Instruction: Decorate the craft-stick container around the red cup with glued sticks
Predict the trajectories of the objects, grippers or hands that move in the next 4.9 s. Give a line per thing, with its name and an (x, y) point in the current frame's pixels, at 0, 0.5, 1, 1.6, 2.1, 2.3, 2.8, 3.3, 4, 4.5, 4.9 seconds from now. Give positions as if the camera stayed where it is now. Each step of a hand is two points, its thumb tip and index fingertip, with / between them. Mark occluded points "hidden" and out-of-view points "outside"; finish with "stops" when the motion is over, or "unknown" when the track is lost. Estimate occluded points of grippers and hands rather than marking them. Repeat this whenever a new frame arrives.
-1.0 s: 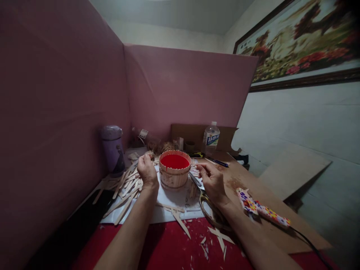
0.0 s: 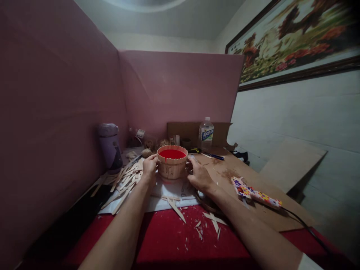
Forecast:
red cup covered in craft sticks: (172, 164) (176, 165) (178, 165) (178, 166) (176, 165) (175, 166) (177, 168) (182, 172) (181, 169) stops
floral-patterned hot glue gun: (253, 194) (253, 194) (253, 194) (253, 194) (253, 194) (253, 194) (250, 192) (248, 190) (244, 155) (205, 151) (205, 150)
left hand: (161, 158)/(162, 156) (165, 150)/(164, 153) (172, 151)/(168, 150) (172, 151)/(167, 151) (172, 149)/(164, 142) (171, 150)/(165, 145) (176, 154)/(172, 150) (180, 156)/(179, 150) (179, 157)/(180, 153) stops
right hand: (187, 174)/(183, 162) (186, 164)/(184, 159) (191, 158)/(188, 159) (190, 159)/(187, 159) (190, 157)/(185, 160) (188, 159)/(184, 165) (208, 159)/(207, 161) (258, 201)/(246, 184) (240, 166)/(255, 178) (201, 163)/(211, 177) (201, 162)/(211, 176)

